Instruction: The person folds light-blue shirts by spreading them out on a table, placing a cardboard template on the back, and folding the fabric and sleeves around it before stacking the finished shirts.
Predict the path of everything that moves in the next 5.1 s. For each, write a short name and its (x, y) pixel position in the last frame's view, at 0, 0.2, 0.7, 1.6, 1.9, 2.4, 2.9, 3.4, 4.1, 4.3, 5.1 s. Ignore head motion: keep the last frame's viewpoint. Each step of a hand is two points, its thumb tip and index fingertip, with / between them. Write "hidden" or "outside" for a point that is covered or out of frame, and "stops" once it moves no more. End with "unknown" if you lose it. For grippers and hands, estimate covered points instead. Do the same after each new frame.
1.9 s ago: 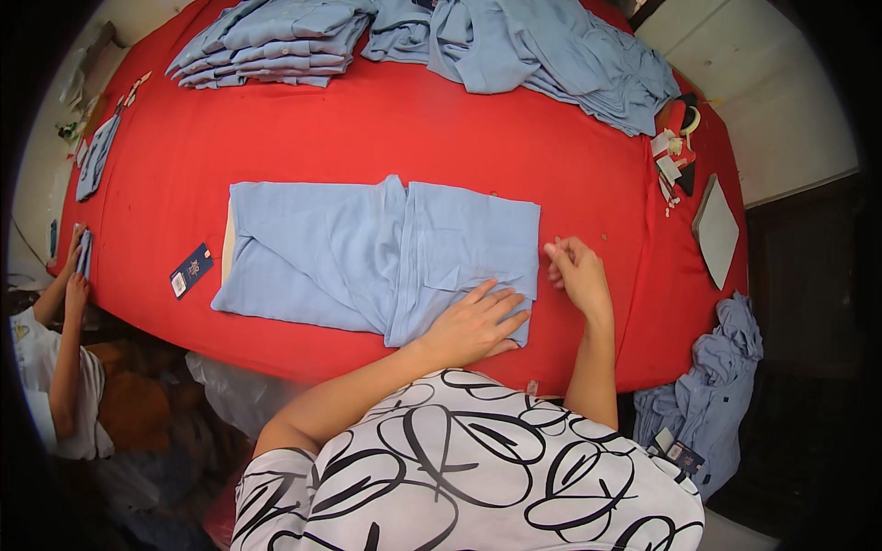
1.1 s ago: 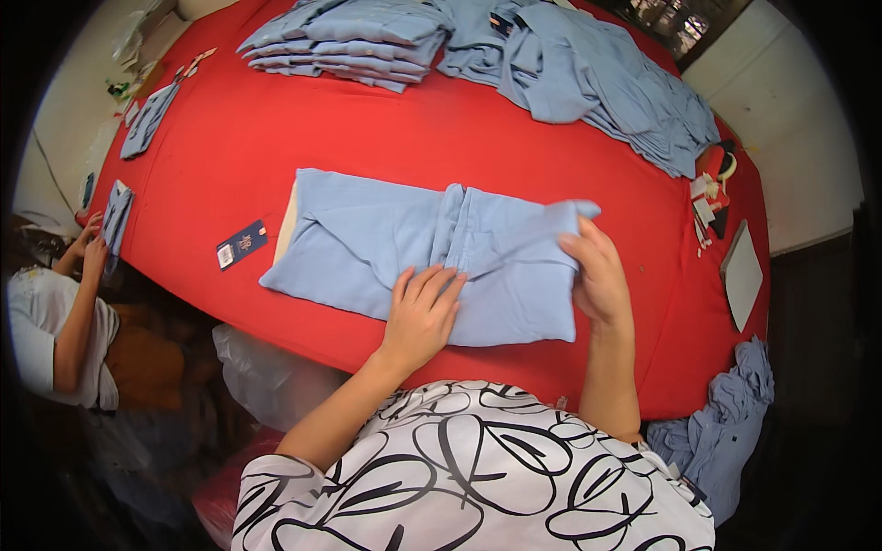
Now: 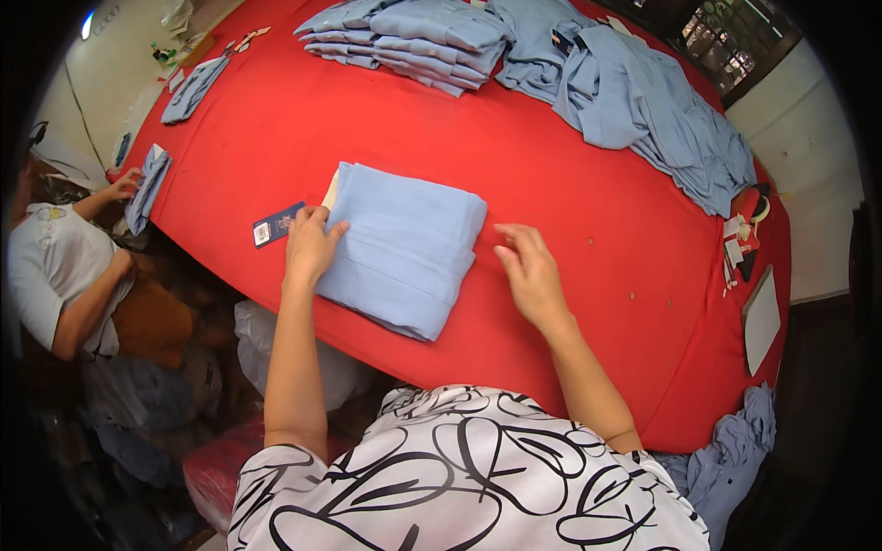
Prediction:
light-blue shirt with hang tags: (397, 251) (400, 247) (514, 261) (537, 273) (537, 272) (529, 279) (528, 277) (522, 272) (528, 274) (528, 282) (448, 260)
left hand: (343, 224)/(326, 217) (342, 218)/(325, 212) (459, 294)/(438, 303) (444, 288)/(432, 275) (445, 291)/(441, 278) (449, 284)/(434, 288) (447, 297)/(429, 278) (449, 303)/(431, 286) (447, 305)/(430, 286) (451, 310)/(447, 284) (418, 162)/(417, 164)
right hand: (496, 254)/(496, 229) (489, 282)/(496, 250) (538, 224)/(553, 192) (567, 320)/(571, 307) (555, 350)/(559, 343) (554, 338)/(552, 350) (542, 339)/(567, 342) (543, 339)/(563, 348) (549, 341)/(570, 343) (558, 350)/(564, 345) (534, 193)/(540, 182)

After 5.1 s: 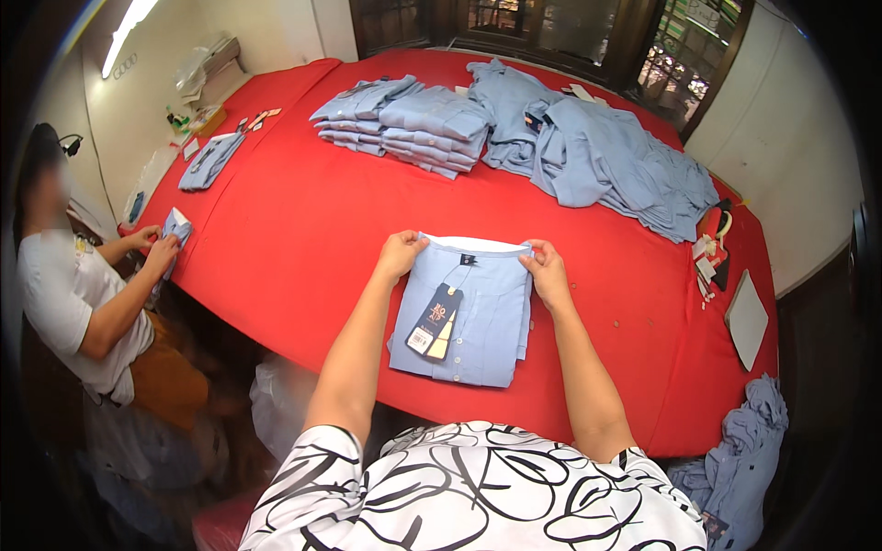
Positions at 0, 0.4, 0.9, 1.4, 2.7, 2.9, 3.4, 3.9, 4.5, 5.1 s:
light-blue shirt with hang tags: (463, 311) (461, 310) (428, 304) (337, 184) (323, 192) stops
light-blue shirt with hang tags: (609, 161) (609, 161) (609, 161) (609, 161) (493, 336) (487, 342) (494, 369) (479, 317) (487, 324) (518, 329)
left hand: (428, 240)/(426, 241) (419, 258)/(421, 245) (389, 291)/(393, 250) (307, 172)/(317, 153) (458, 366)/(468, 345) (445, 365)/(442, 341) (309, 399)/(311, 383) (436, 275)/(404, 231) (397, 343)/(378, 332) (360, 302)/(366, 292)
right hand: (523, 256)/(527, 246) (514, 292)/(518, 264) (480, 299)/(482, 256) (372, 190)/(373, 168) (514, 299)/(515, 277) (514, 322)/(517, 311) (726, 376)/(726, 370) (649, 309)/(659, 296) (581, 378)/(569, 367) (684, 316)/(680, 307)

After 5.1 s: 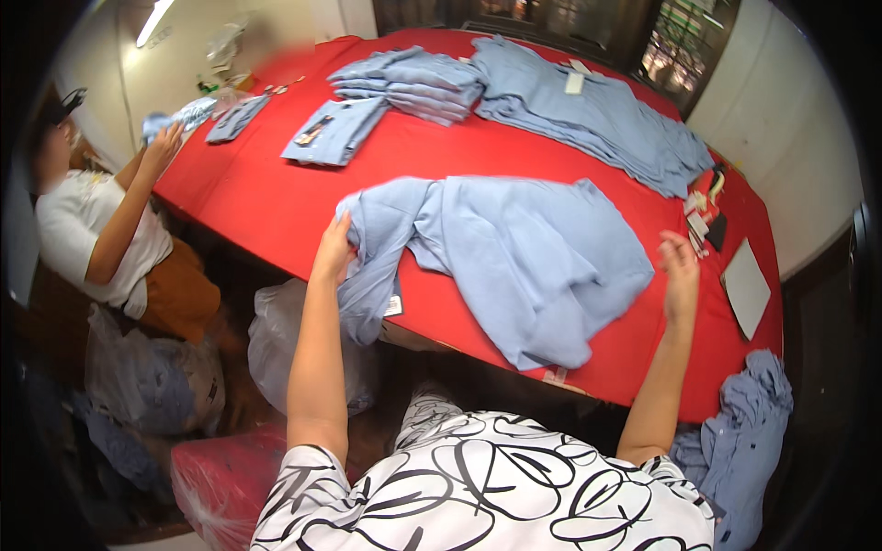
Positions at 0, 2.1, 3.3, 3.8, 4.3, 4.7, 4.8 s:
light-blue shirt with hang tags: (503, 262) (428, 123) (494, 261) (497, 262) (513, 268) (532, 253) (528, 252)

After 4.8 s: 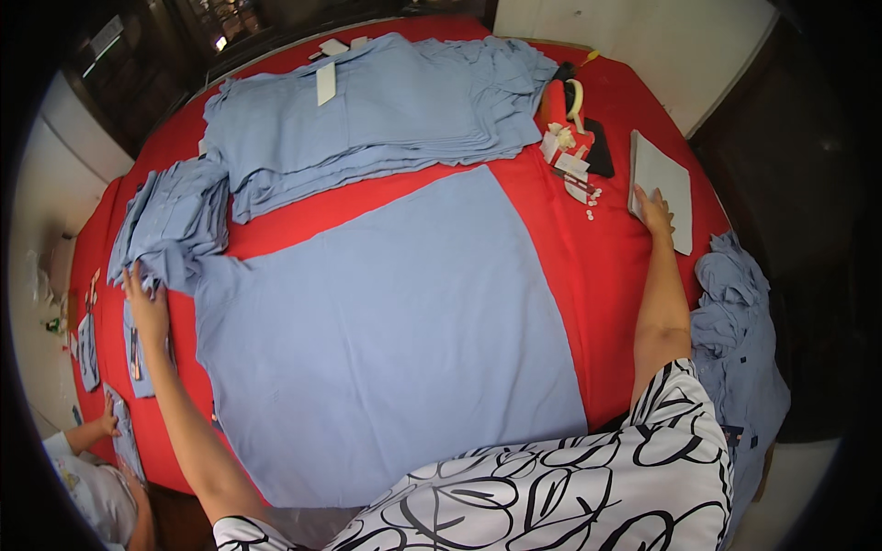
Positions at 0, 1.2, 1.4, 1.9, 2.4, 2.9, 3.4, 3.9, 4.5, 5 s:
light-blue shirt with hang tags: (389, 342) (396, 338) (396, 338) (396, 338) (388, 344) (345, 370) (364, 372) (402, 354) (404, 360) (374, 383)
beige cardboard template sheet: (661, 190) (285, 387) (275, 389) (264, 399) (211, 371) stops
left hand: (157, 284)/(143, 264) (237, 438)/(230, 424) (237, 436)/(229, 428) (278, 406)/(250, 390) (284, 405)/(247, 385) (288, 405)/(253, 388) (272, 407)/(237, 390) (255, 409)/(253, 383) (251, 416)/(256, 385) (252, 424)/(258, 405)
right hand: (641, 187)/(667, 190) (315, 321)/(309, 312) (305, 314)/(299, 306) (294, 323)/(288, 315) (280, 308)/(265, 289) (209, 352)/(204, 332) (271, 467)/(263, 457) (478, 219)/(464, 203) (514, 275)/(523, 245) (353, 428)/(341, 401)

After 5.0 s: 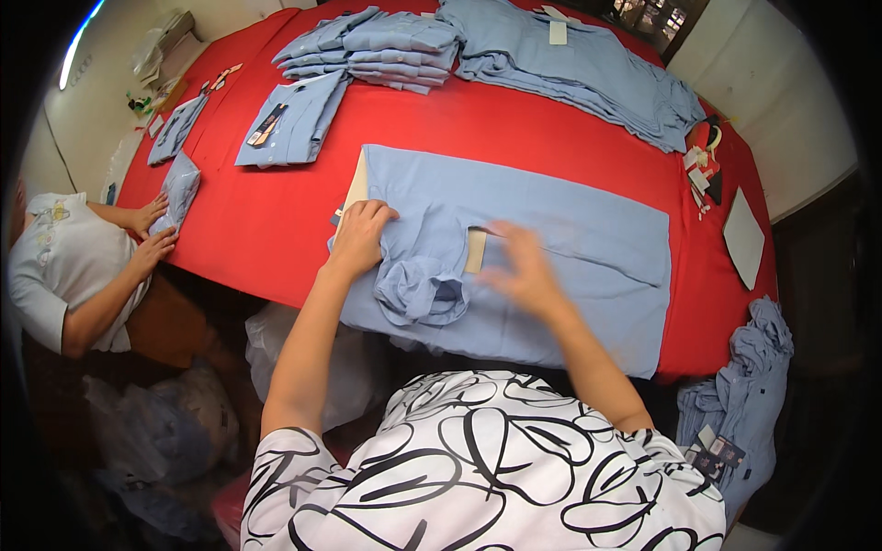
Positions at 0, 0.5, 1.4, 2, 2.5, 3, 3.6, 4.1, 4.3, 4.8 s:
light-blue shirt with hang tags: (496, 262) (509, 258) (497, 240) (512, 239) (505, 240) (497, 235) (505, 240) (505, 236) (503, 236) (509, 245)
left hand: (371, 235)/(395, 217) (405, 250)/(396, 201) (370, 185)/(377, 202) (399, 210)/(386, 197) (387, 197)/(375, 187) (396, 196)/(385, 183) (382, 206)/(385, 189) (424, 188)/(410, 179) (407, 185)/(401, 183) (538, 249)/(551, 217)
right hand: (498, 267)/(502, 237) (578, 256)/(571, 258) (497, 170)/(460, 171) (643, 311)/(648, 306) (659, 216)/(671, 217) (491, 104)/(479, 96) (547, 255)/(551, 244) (556, 230)/(562, 219) (575, 222)/(587, 206) (658, 269)/(675, 271)

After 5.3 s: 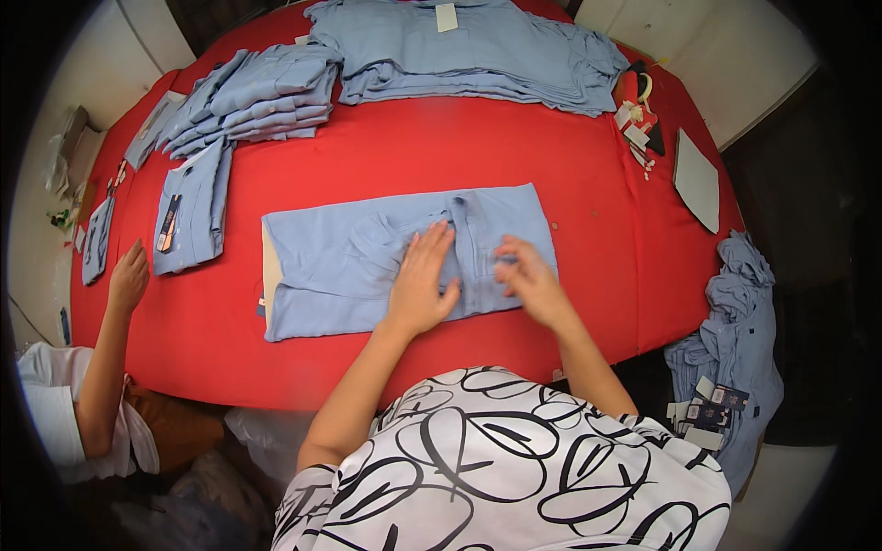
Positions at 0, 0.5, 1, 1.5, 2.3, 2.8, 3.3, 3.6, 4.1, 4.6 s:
light-blue shirt with hang tags: (407, 262) (381, 264) (335, 268) (435, 256) (453, 237) (453, 240) (457, 236) (454, 234) (455, 242) (455, 242)
beige cardboard template sheet: (270, 269) (270, 269) (254, 244) (355, 291) (469, 312) (474, 313) (476, 314) hidden hidden hidden
small black thread snips: (638, 153) (638, 153) (638, 153) (638, 153) (638, 153) (638, 153) (638, 153) (638, 153) (639, 144) (471, 186)
left hand: (454, 276)/(453, 239) (486, 243)/(473, 224) (271, 269)/(256, 269) (391, 306)/(387, 316) (422, 308)/(410, 305) (427, 314)/(419, 313) (433, 296)/(407, 275) (491, 259)/(472, 211) (470, 241)/(464, 221) (450, 198)/(443, 199)
right hand: (497, 270)/(506, 249) (505, 258)/(494, 245) (436, 275)/(426, 256) (408, 226)/(405, 188) (538, 279)/(536, 274) (526, 275)/(534, 280) (524, 275)/(538, 270) (598, 158)/(598, 157) (633, 147)/(637, 140) (470, 199)/(468, 181)

